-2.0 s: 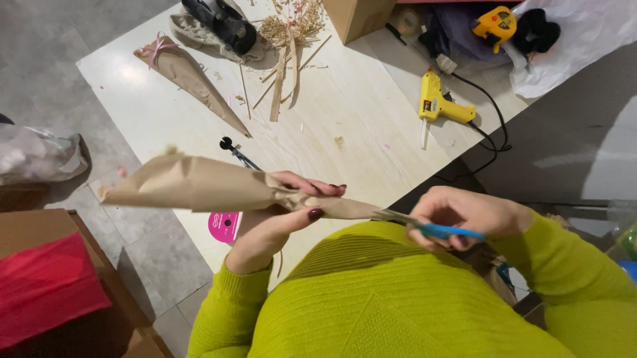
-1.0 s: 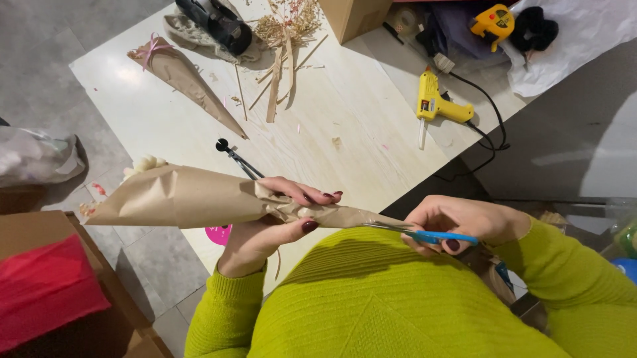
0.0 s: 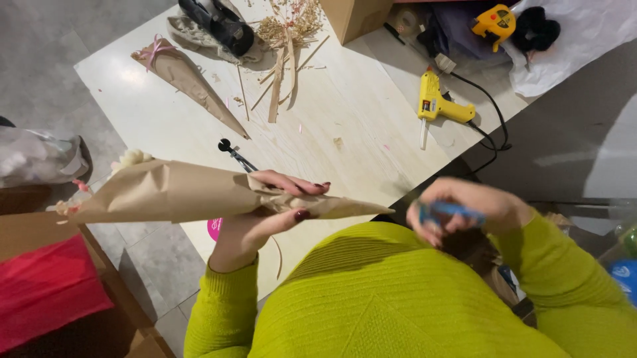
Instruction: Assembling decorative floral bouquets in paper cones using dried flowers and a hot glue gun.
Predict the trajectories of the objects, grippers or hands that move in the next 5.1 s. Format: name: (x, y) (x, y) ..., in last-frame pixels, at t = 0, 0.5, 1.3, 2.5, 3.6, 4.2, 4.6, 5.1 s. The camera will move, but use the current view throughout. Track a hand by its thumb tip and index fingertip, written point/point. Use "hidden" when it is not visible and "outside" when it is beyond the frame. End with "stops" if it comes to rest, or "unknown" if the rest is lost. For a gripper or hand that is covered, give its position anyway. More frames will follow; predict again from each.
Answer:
brown kraft wrapping paper with dried sprig: (214, 194) (222, 177) (317, 120) (304, 123) (297, 148) (300, 153) (304, 159) (309, 154)
blue-handled scissors: (436, 207) (363, 110) hidden hidden (360, 105) (360, 105) (360, 105) (359, 99)
cream flower on a wooden stick: (131, 159) (159, 143) (309, 25) hidden hidden hidden hidden hidden
left hand: (302, 211)/(297, 191) (310, 188)/(305, 177) (299, 179)/(303, 158) (252, 184)/(262, 168) (273, 179)/(269, 155) (276, 184)/(272, 161) (270, 171)/(281, 161) (305, 186)/(300, 175)
right hand: (444, 232)/(433, 235) (372, 121)/(378, 117) (332, 127)/(299, 102) (331, 117)/(310, 92) (304, 123)/(295, 94) (304, 145)/(314, 143) (310, 154)/(311, 148) (363, 114)/(366, 105)

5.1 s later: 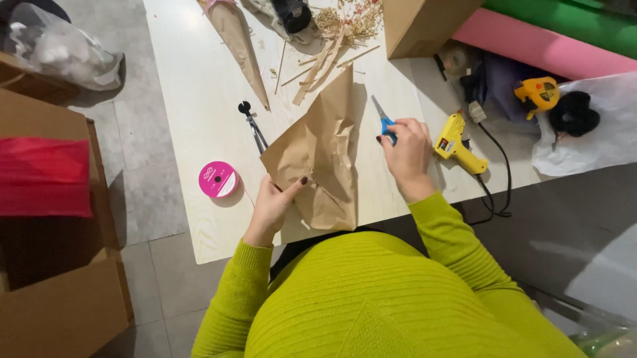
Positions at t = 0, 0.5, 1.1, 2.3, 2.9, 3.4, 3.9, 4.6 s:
brown kraft wrapping paper with dried sprig: (320, 154) (317, 151) (315, 146) (311, 147) (317, 146) (328, 154) (331, 146) (337, 146)
blue-handled scissors: (385, 121) (386, 133) (342, 207) (320, 196) (388, 134) (392, 152) hidden hidden
left hand: (305, 182)/(305, 170) (302, 182)/(303, 174) (299, 176)/(302, 175) (296, 178)/(302, 174) (297, 166)/(296, 159) (267, 152)/(273, 158) (265, 156)/(263, 154) (336, 210)/(328, 147)
right hand: (383, 137)/(389, 130) (389, 146)/(396, 145) (350, 221)/(358, 217) (325, 213)/(334, 210) (397, 144)/(405, 136) (391, 130)/(403, 135) (404, 138)/(413, 144) (355, 165)/(347, 141)

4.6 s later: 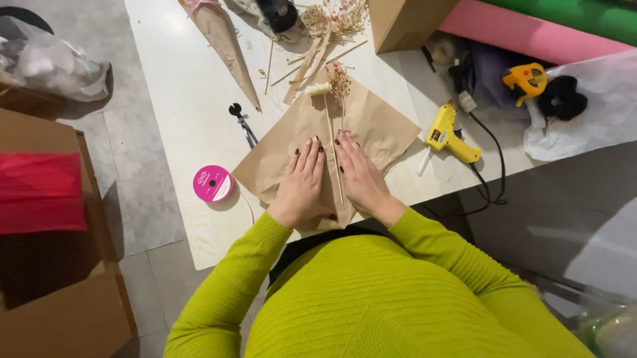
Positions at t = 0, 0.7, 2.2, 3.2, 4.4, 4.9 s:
cream flower on a wooden stick: (320, 91) (320, 91) (318, 90) outside (108, 221) (30, 238)
black long-handled trimmer: (247, 131) (247, 131) (247, 131) (247, 131) (247, 131) (253, 149)
left hand: (331, 213)/(319, 150) (330, 226)/(320, 148) (328, 228)/(323, 151) (330, 227)/(327, 151) (176, 200)/(188, 191) (100, 206)/(116, 195)
right hand: (348, 167)/(338, 143) (343, 179)/(352, 145) (328, 123)/(332, 124) (328, 48)/(329, 51) (351, 203)/(345, 175) (254, 187)/(265, 173)

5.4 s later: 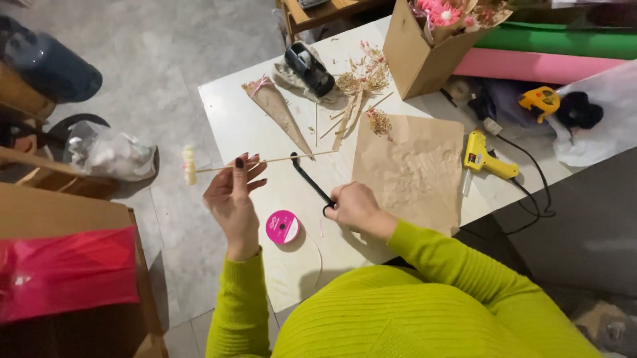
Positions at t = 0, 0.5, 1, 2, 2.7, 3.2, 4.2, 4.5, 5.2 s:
cream flower on a wooden stick: (193, 167) (237, 123) (259, 106) (273, 98) (275, 101) (294, 128) (402, 114) (399, 110) (426, 86)
black long-handled trimmer: (314, 184) (361, 151) (359, 121) (363, 126) (330, 167) (313, 175) stops
left hand: (238, 161)/(246, 156) (268, 110)/(276, 108) (292, 95)/(300, 95) (302, 90)/(310, 95) (307, 102)/(315, 101) (318, 150)/(325, 146) (409, 198)/(402, 164) (407, 205)/(403, 165) (400, 209)/(400, 170)
right hand: (328, 210)/(336, 204) (386, 163)/(375, 173) (384, 130)/(381, 139) (383, 137)/(385, 146) (355, 184)/(359, 175) (315, 225)/(319, 218) (426, 140)/(427, 138) (423, 135)/(426, 132) (463, 98)/(466, 96)

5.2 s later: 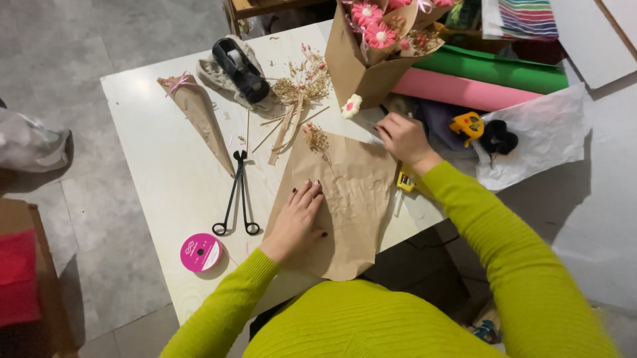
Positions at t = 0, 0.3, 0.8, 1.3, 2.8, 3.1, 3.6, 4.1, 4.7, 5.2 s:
brown kraft wrapping paper with dried sprig: (336, 201) (336, 201) (336, 201) (326, 204) (303, 213) (295, 217) (291, 214) (284, 213) (292, 211) (290, 209)
blue-handled scissors: hidden hidden hidden hidden (381, 190) (380, 192) (388, 185) (340, 262) (348, 290) (335, 286)
cream flower on a wooden stick: (352, 106) (344, 119) (343, 123) (349, 120) stops
left hand: (321, 235)/(320, 195) (313, 228)/(313, 194) (290, 283)/(281, 294) (301, 269)/(304, 266) (315, 296)/(300, 288) (289, 287)/(281, 279) (301, 278)/(298, 273) (298, 272)/(296, 273) (314, 272)/(303, 265) (313, 270)/(310, 268)
right hand: (378, 127)/(380, 125) (369, 132)/(374, 133) (372, 133)/(376, 132) (382, 152)/(380, 149) (388, 205)/(393, 198) (388, 203)/(394, 201) (393, 196)/(402, 196) (351, 270)/(351, 261) (356, 300)/(357, 312) (339, 298)/(342, 311)

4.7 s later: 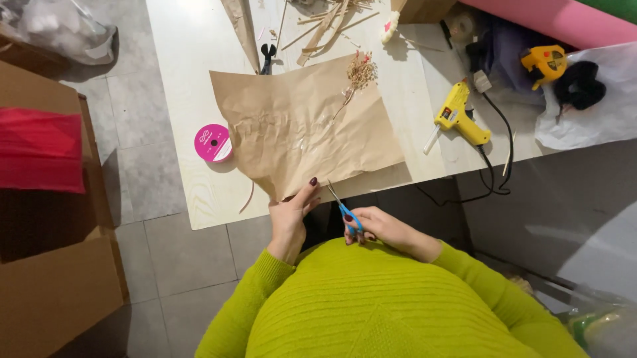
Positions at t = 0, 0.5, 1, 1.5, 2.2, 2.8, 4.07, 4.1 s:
brown kraft wrapping paper with dried sprig: (305, 126) (302, 125) (307, 126) (311, 129) (311, 133) (318, 139) (321, 150) (321, 150)
blue-handled scissors: (344, 210) (332, 205) (333, 203) (332, 200) (332, 191) (335, 179) stops
left hand: (311, 183)/(303, 176) (311, 182)/(310, 181) (312, 182)/(311, 181) (314, 186)/(314, 184) (317, 191)/(318, 192) (324, 200)/(329, 203) (326, 210)/(332, 214) (326, 210)/(331, 213)
right hand: (349, 220)/(349, 233) (333, 216)/(334, 229) (334, 214)/(334, 226) (333, 211)/(333, 223) (332, 201)/(330, 214) (337, 188)/(335, 205) (336, 182)/(338, 201) (336, 182)/(338, 200)

